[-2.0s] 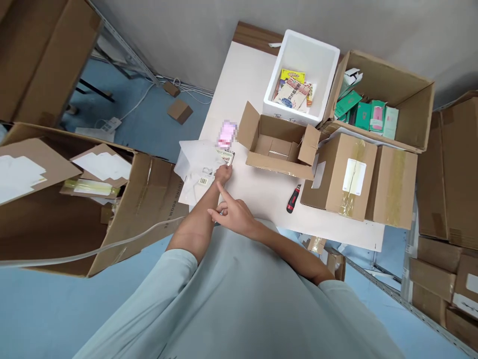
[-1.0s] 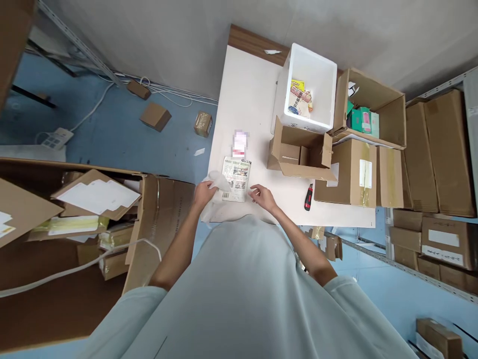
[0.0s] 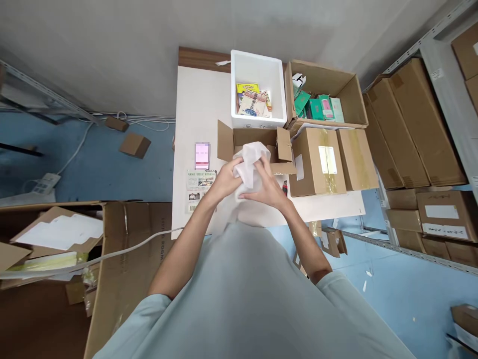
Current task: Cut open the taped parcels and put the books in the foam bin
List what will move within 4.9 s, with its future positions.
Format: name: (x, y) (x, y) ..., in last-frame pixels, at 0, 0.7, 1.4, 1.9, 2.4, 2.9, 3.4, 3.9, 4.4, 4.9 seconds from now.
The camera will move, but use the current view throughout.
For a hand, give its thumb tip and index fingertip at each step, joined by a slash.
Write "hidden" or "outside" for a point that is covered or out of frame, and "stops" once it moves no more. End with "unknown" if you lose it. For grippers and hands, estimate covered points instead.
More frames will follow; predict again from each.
white foam wrapping sheet: (251, 167) (304, 122) (252, 144) (248, 150) stops
pink and grey paperback book: (199, 189) (199, 189) (199, 189) (199, 189) (199, 189) (199, 189) (201, 189) (191, 182) (190, 176) (231, 168)
small white foam strip: hidden hidden hidden hidden (250, 168) (259, 140) hidden hidden hidden hidden
left hand: (250, 175)/(254, 163) (254, 147)/(251, 138) (214, 168)/(212, 154) (231, 205)/(232, 197) (245, 169)/(252, 165) (222, 161)/(224, 150) (216, 203)/(201, 187) (200, 194)/(192, 184) (171, 185)/(181, 173) (221, 174)/(220, 161)
right hand: (239, 186)/(247, 162) (301, 127)/(300, 117) (254, 162)/(250, 160) (237, 203)/(238, 195) (252, 174)/(246, 170) (259, 157)/(257, 152) (247, 187)/(244, 185) (234, 198)/(230, 197) (215, 189)/(221, 166) (256, 186)/(252, 170)

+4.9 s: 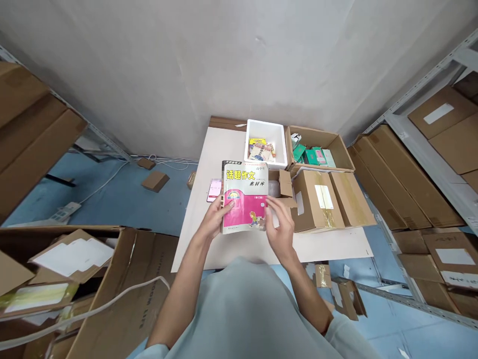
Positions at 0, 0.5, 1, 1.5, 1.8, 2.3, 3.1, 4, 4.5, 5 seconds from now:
white foam wrapping sheet: (259, 186) (259, 186) (259, 186) (259, 186) (259, 186) (259, 186) (259, 186) (259, 186) (259, 186) (255, 196)
pink and grey paperback book: (245, 196) (268, 203) (261, 203) (269, 190) (261, 198) (258, 194) (258, 202) (264, 142) stops
small open cardboard box: (280, 187) (280, 187) (280, 187) (280, 187) (280, 187) (280, 187) (280, 187) (280, 187) (266, 190) (258, 202)
left hand: (237, 200)/(235, 192) (264, 214)/(257, 197) (260, 205)/(259, 204) (277, 216)/(277, 200) (258, 198)/(250, 188) (258, 201)/(253, 192) (255, 209)/(247, 204) (242, 156)/(233, 149) (242, 187)/(239, 189) (224, 191)/(227, 190)
right hand: (264, 210)/(261, 198) (274, 198)/(271, 196) (280, 193)/(274, 188) (268, 199)/(266, 192) (282, 194)/(275, 189) (282, 196)/(274, 190) (278, 206)/(273, 204) (296, 160)/(295, 160) unknown

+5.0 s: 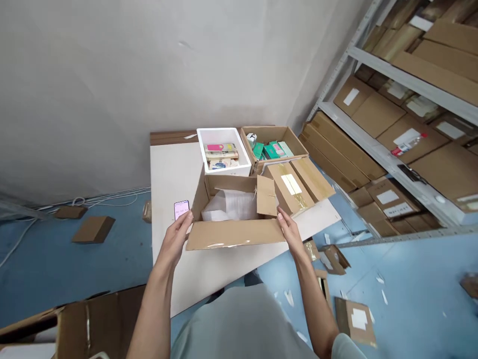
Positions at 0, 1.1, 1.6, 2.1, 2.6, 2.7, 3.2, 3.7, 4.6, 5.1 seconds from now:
white foam wrapping sheet: (230, 205) (434, 301) hidden hidden hidden hidden hidden hidden hidden hidden
small open cardboard box: (235, 210) (390, 294) (366, 269) hidden hidden hidden hidden hidden hidden hidden
taped parcel with white labels: (288, 187) (288, 187) (288, 187) (288, 187) (287, 188) (286, 189) (284, 200) (275, 215) (265, 223) (257, 232)
left hand: (194, 212)/(197, 209) (368, 266)/(360, 260) (348, 260)/(337, 257) (294, 219)/(286, 220) (270, 197)/(263, 196) (272, 190)/(262, 186) (271, 186)/(259, 181) (256, 222)/(246, 224) (249, 254)/(231, 234) (230, 259)/(225, 244)
right hand: (278, 214)/(275, 206) (435, 354)/(416, 337) (374, 290)/(363, 292) (312, 218)/(307, 220) (302, 204)/(296, 208) (303, 206)/(296, 208) (313, 212)/(302, 215) (309, 206)/(298, 208) (291, 219)/(287, 215) (290, 232)/(286, 220)

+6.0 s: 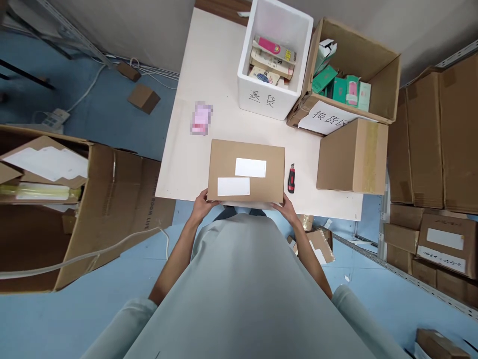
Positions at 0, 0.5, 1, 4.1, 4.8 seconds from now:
taped parcel with white labels: (246, 174) (249, 161) (257, 162) (271, 165) (244, 159)
left hand: (224, 199)/(216, 188) (214, 170)/(211, 165) (217, 157)/(216, 155) (241, 171)/(230, 163) (198, 167)/(196, 166)
right hand: (269, 203)/(274, 188) (288, 180)/(288, 173) (299, 168)/(295, 170) (297, 180)/(292, 184) (247, 194)/(255, 176)

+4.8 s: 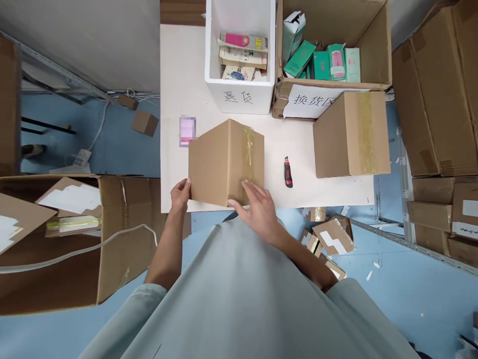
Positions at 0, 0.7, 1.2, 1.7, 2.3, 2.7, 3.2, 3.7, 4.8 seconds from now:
taped parcel with white labels: (227, 164) (240, 167) (240, 167) (235, 160) (224, 169) (226, 169) (242, 165) (242, 165) (210, 169)
plain taped parcel: (353, 135) (353, 135) (353, 135) (353, 135) (353, 135) (353, 135) (351, 136) (326, 135) (328, 134)
left hand: (190, 179)/(189, 179) (209, 177)/(211, 181) (193, 171)/(203, 171) (200, 159)/(199, 156) (189, 162)/(188, 158) (246, 158)/(239, 145) (350, 172)/(339, 156) (321, 167)/(311, 155) (175, 173)/(179, 166)
right hand: (229, 200)/(237, 180) (269, 189)/(273, 179) (280, 179)/(284, 170) (280, 148)/(278, 163) (273, 158)/(269, 164) (320, 158)/(321, 150) (371, 158)/(364, 156) (344, 157)/(340, 155) unknown

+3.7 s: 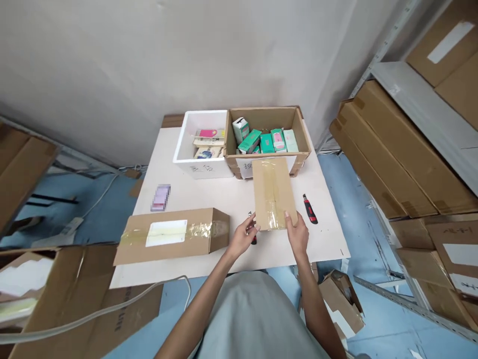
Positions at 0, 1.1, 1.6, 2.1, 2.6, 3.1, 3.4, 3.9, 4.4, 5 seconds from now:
taped parcel with white labels: (172, 235) (148, 241) (139, 247) (132, 248) (128, 249) (131, 250) (140, 247) (170, 239) (182, 237) (182, 237)
red and black utility knife: (253, 236) hidden (236, 230) (148, 255) (155, 254) (167, 249) (197, 240) (214, 232) (235, 227) (237, 230)
left hand: (262, 226)/(259, 213) (116, 247)/(129, 238) (125, 257)/(135, 246) (127, 258)/(137, 248) (127, 258)/(137, 247) (126, 258)/(138, 248) (128, 255)/(139, 245) (141, 243)/(139, 243) (144, 241)/(141, 242) (139, 241)/(137, 242)

